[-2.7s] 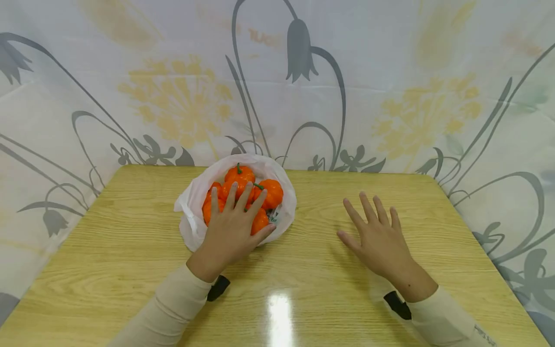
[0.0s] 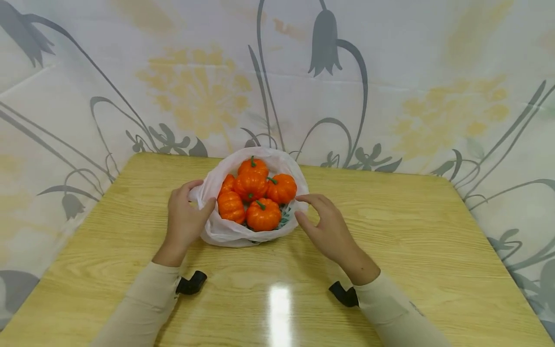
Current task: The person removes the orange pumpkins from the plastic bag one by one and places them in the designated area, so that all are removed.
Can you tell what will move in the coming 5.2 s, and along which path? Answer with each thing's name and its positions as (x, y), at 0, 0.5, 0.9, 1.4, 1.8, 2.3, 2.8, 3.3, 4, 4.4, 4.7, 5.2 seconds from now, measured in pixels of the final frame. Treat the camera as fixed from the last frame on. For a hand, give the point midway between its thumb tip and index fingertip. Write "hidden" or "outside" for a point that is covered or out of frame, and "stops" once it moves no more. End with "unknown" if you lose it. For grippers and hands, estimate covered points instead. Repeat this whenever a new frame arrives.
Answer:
left hand: (211, 190) (222, 198) (223, 199) (224, 198) (223, 199) (228, 200) stops
right hand: (297, 206) (285, 203) (276, 207) (273, 212) stops

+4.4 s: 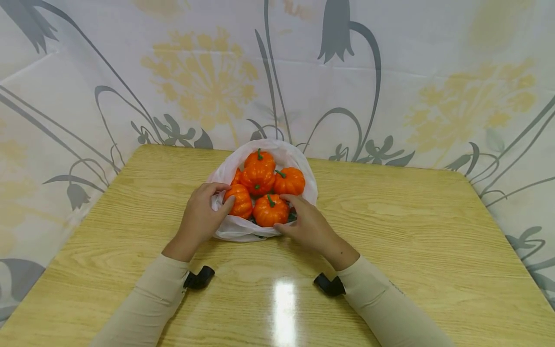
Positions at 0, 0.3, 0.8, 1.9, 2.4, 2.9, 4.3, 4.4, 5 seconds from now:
small orange pumpkin: (271, 210) (271, 210) (272, 209) (298, 205) (319, 200) (333, 193) (350, 195) stops
right hand: (279, 210) (279, 210) (281, 208) (307, 207) (329, 202) (342, 194) (357, 194) stops

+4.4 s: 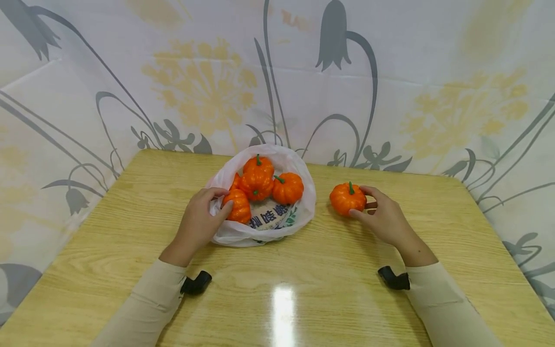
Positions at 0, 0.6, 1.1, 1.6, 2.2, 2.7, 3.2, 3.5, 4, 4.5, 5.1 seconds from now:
right hand: (355, 199) (356, 199) (355, 201) (355, 201) (354, 202) (353, 193) (338, 191) (327, 189) (309, 184) (295, 186) (297, 189)

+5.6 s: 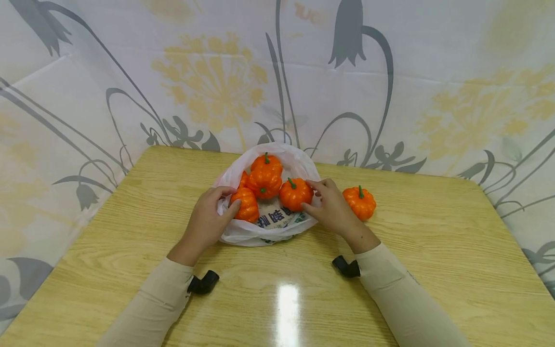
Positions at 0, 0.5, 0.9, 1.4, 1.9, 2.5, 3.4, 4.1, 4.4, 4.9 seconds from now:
small orange pumpkin: (296, 195) (296, 195) (296, 196) (295, 196) (296, 196) (297, 197) (307, 201) (320, 210) (324, 212) (336, 215)
right hand: (305, 193) (305, 195) (305, 195) (304, 197) (305, 197) (305, 196) (316, 202) (328, 213) (334, 215) (347, 217)

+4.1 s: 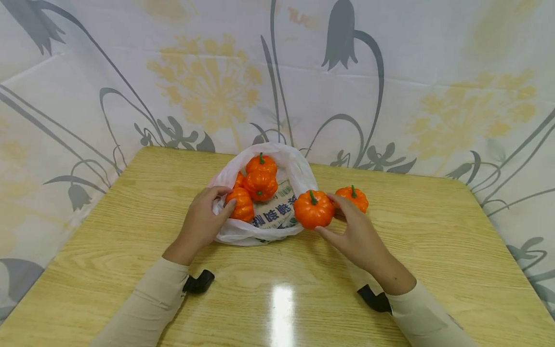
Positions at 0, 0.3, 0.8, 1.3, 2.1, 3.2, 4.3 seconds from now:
small orange pumpkin: (314, 209) (319, 211) (330, 214) (344, 206) (364, 198) (385, 193) (389, 200)
right hand: (322, 212) (328, 214) (340, 216) (354, 209) (371, 200) (391, 193) (396, 198)

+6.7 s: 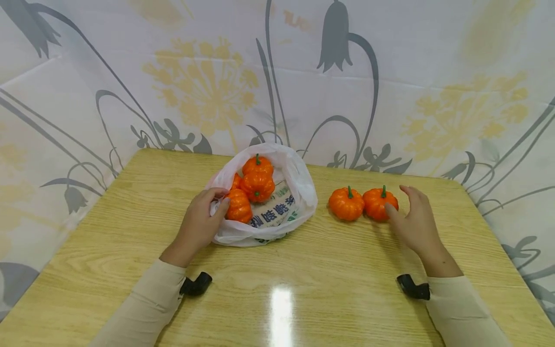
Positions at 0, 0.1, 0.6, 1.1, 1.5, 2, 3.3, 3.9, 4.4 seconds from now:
small orange pumpkin: (238, 206) (238, 206) (238, 206) (238, 206) (238, 206) (238, 206) (241, 208) (246, 208) (250, 205)
right hand: (394, 194) (393, 192) (327, 212) (286, 218) (264, 213) (245, 209) (243, 211) (247, 211) (255, 207)

